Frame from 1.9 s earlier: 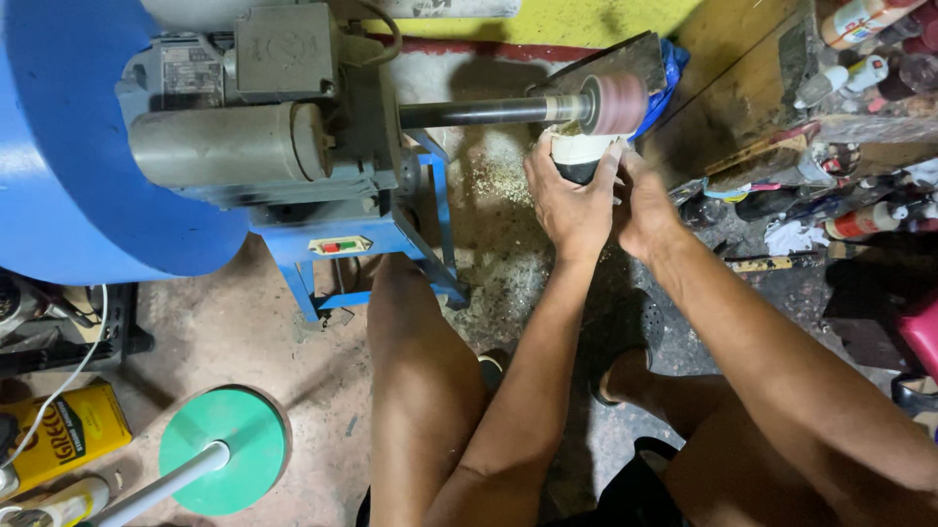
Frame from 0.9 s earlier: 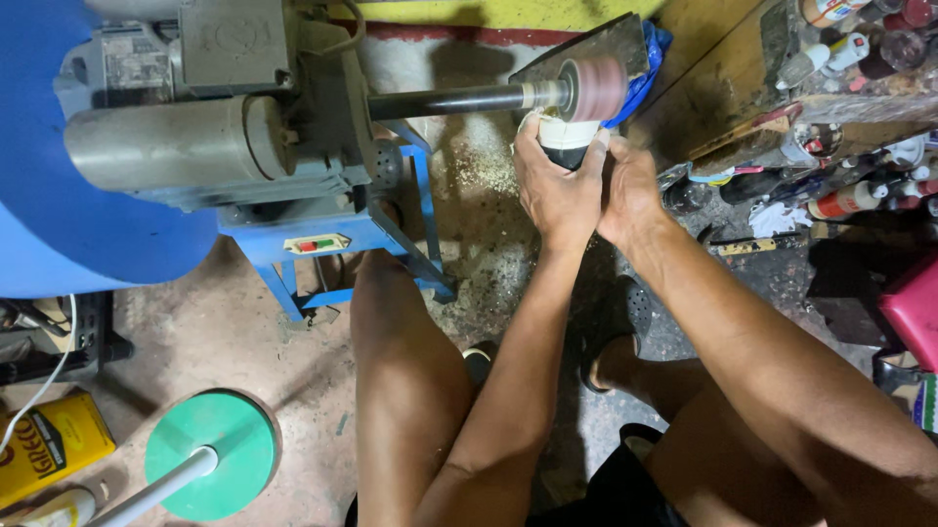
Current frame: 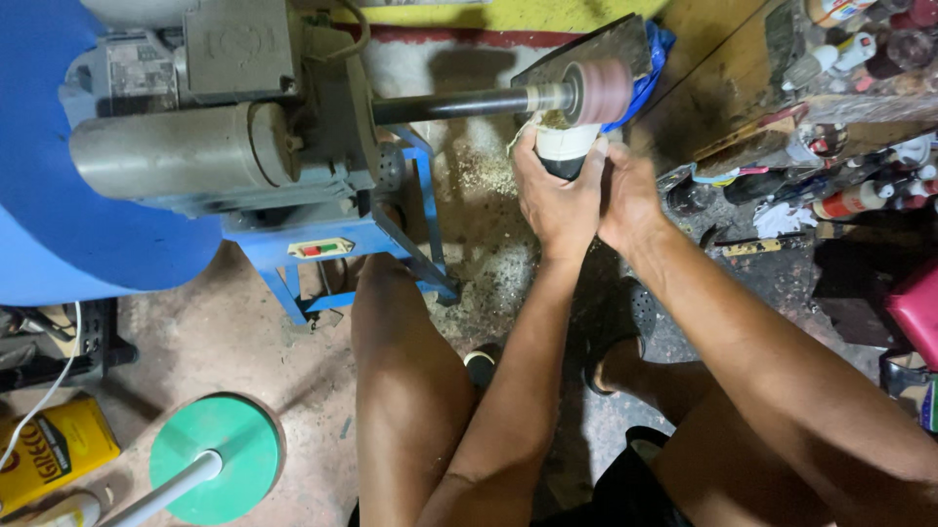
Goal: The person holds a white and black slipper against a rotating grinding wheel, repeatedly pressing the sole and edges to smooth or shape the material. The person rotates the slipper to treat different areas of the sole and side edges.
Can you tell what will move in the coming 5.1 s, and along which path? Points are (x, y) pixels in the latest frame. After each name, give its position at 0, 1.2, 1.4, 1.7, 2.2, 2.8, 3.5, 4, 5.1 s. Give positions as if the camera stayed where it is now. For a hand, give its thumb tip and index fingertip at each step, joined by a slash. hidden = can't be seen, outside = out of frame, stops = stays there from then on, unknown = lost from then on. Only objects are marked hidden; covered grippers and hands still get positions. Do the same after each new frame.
black shoe with white sole: (566, 145) (562, 145) (560, 146) (558, 145) (558, 156) (587, 143) (591, 139) (590, 140) (589, 158)
left hand: (605, 145)/(532, 123) (596, 150)/(529, 125) (594, 150)/(530, 125) (595, 148)/(529, 121) (592, 159)/(525, 125) (603, 157)/(547, 121) (607, 146)/(549, 112) (611, 149)/(552, 114) (600, 192)/(569, 138)
right hand: (607, 137)/(575, 129) (597, 144)/(580, 124) (594, 145)/(571, 134) (597, 143)/(574, 127) (594, 151)/(576, 126) (613, 150)/(595, 133) (612, 138)/(602, 110) (618, 140)/(599, 117) (591, 167)/(595, 136)

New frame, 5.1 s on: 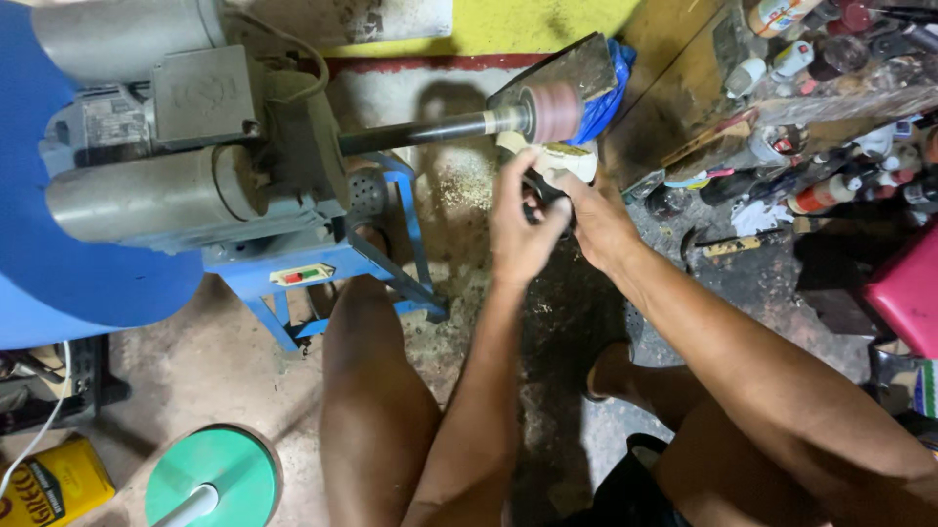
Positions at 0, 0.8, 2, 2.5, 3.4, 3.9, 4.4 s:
black shoe with white sole: (551, 167) (524, 159) (512, 164) stops
left hand: (563, 199)/(529, 150) (495, 151)/(522, 141) (486, 153)/(521, 137) (496, 149)/(527, 136) (494, 151)/(523, 135) stops
right hand: (554, 175)/(557, 144) (535, 157)/(532, 138) (525, 157)/(522, 135) (529, 154)/(527, 136) (523, 162)/(524, 141) (520, 159)/(521, 141) (515, 166)/(525, 132)

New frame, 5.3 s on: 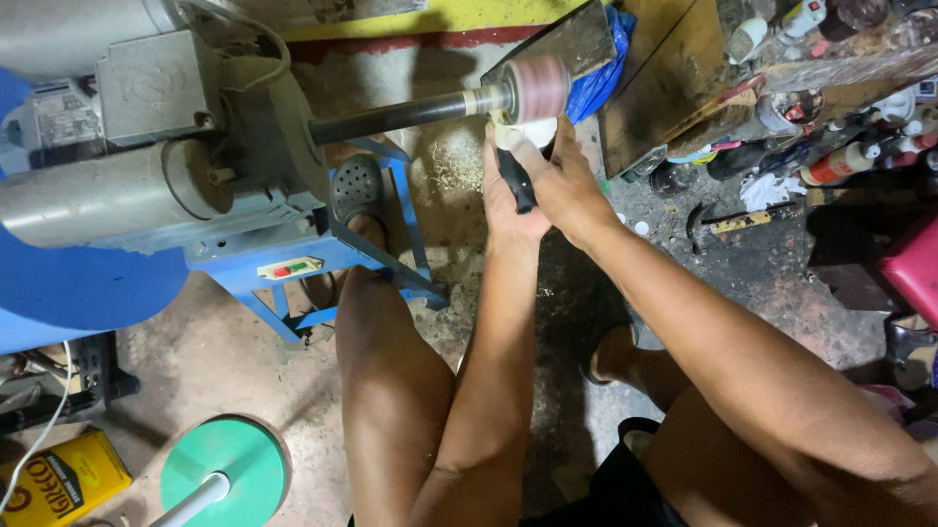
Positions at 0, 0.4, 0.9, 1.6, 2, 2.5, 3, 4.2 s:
black shoe with white sole: (522, 146) (524, 145) (522, 161) (546, 184) (560, 201) (613, 273) (653, 258) (606, 139)
left hand: (489, 128)/(522, 109) (489, 127)/(522, 107) (488, 140)/(526, 126) (526, 179)/(557, 178) (534, 200)/(570, 196) (576, 240)/(637, 264) (553, 216)/(564, 205) (530, 130)/(530, 111)
right hand: (516, 138)/(554, 111) (513, 138)/(553, 103) (527, 168)/(546, 130) (590, 197)/(578, 221) (599, 232)/(585, 250) (660, 312)/(613, 201) (674, 287)/(665, 210) (624, 174)/(655, 104)

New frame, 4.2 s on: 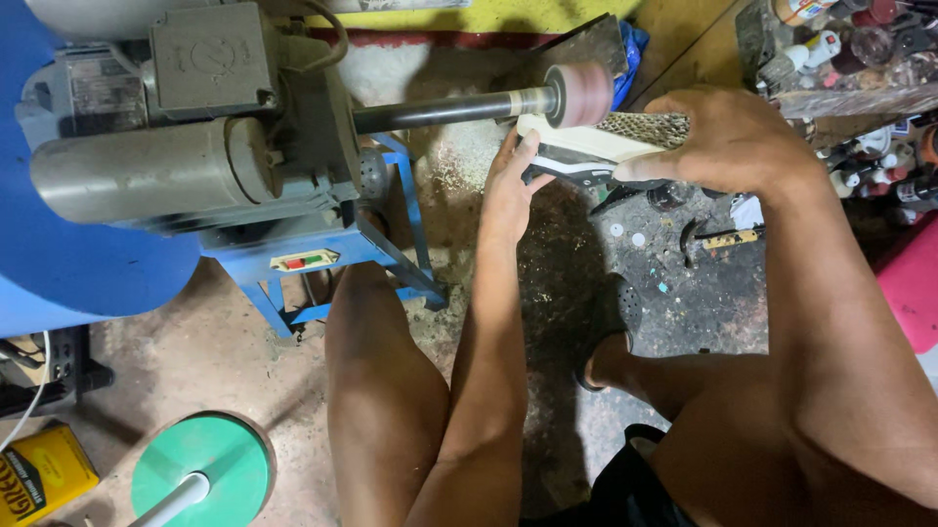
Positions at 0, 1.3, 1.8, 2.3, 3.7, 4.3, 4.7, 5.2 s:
black shoe with white sole: (604, 149) (621, 157) (617, 158) (612, 153) (581, 147) (606, 152) (626, 167) (629, 160)
left hand: (530, 136)/(529, 119) (547, 146)/(540, 118) (546, 146)/(544, 122) (540, 139)/(538, 114) (510, 130)/(515, 113) (532, 134)/(534, 115) (556, 158)/(541, 126) (574, 159)/(554, 128)
right hand: (621, 182)/(652, 118) (649, 200)/(685, 117) (643, 194)/(677, 122) (640, 191)/(674, 114) (602, 173)/(626, 106) (628, 190)/(663, 117) (662, 213)/(679, 130) (670, 197)/(664, 120)

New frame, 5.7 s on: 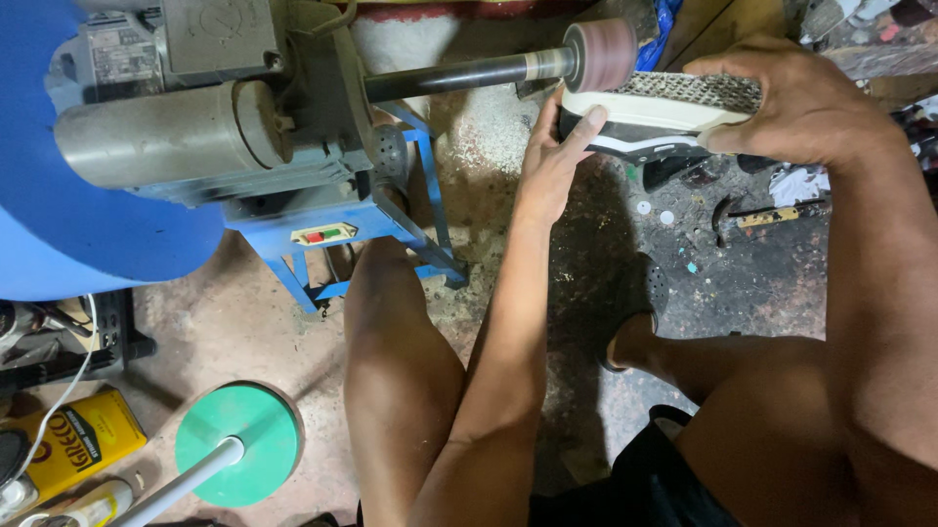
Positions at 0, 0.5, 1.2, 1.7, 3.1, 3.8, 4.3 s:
black shoe with white sole: (657, 119) (649, 124) (627, 105) (626, 104) (613, 107) (616, 106) (598, 111)
left hand: (599, 120)/(575, 80) (612, 128)/(582, 85) (617, 101)/(573, 76) (623, 103)/(574, 76) (623, 104)/(572, 80) (621, 100)/(576, 77) (628, 110)/(567, 89)
right hand: (709, 157)/(702, 71) (704, 160)/(683, 88) (646, 119)/(646, 67) (644, 117)/(646, 69) (638, 119)/(640, 70) (634, 117)/(641, 74) (636, 111)/(647, 63)

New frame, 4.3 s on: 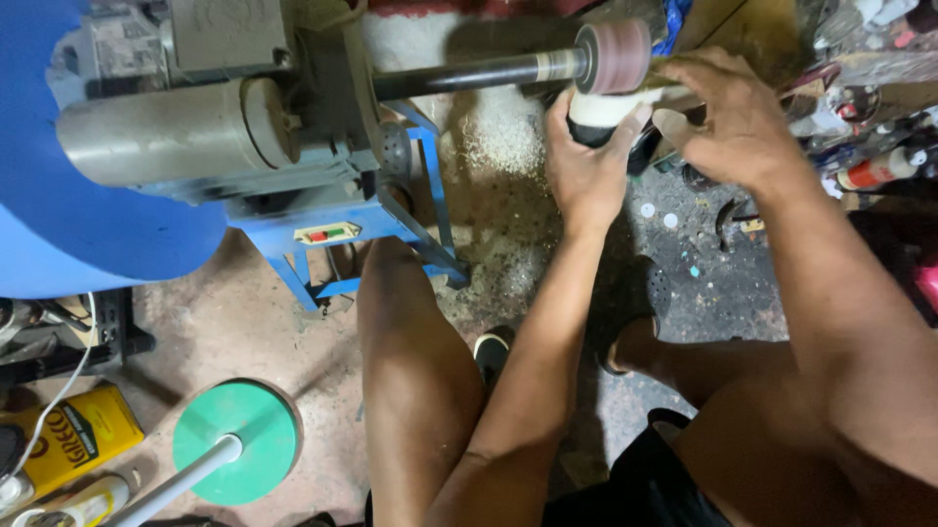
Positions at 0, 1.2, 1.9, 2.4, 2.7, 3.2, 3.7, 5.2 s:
black shoe with white sole: (611, 114) (596, 113) (602, 117) (587, 124) (589, 126) (599, 124) (600, 126) (607, 130)
left hand: (644, 115)/(579, 90) (622, 125)/(558, 82) (633, 133)/(564, 82) (539, 134)/(534, 126) (544, 118)/(579, 105) (557, 109)/(584, 89) (569, 107)/(577, 97) (582, 114)/(570, 98)
right hand: (651, 115)/(664, 65) (575, 128)/(626, 90) (580, 139)/(622, 88) (590, 128)/(606, 106) (575, 143)/(616, 92) (591, 117)/(614, 87) (609, 119)/(621, 85) (626, 130)/(629, 94)

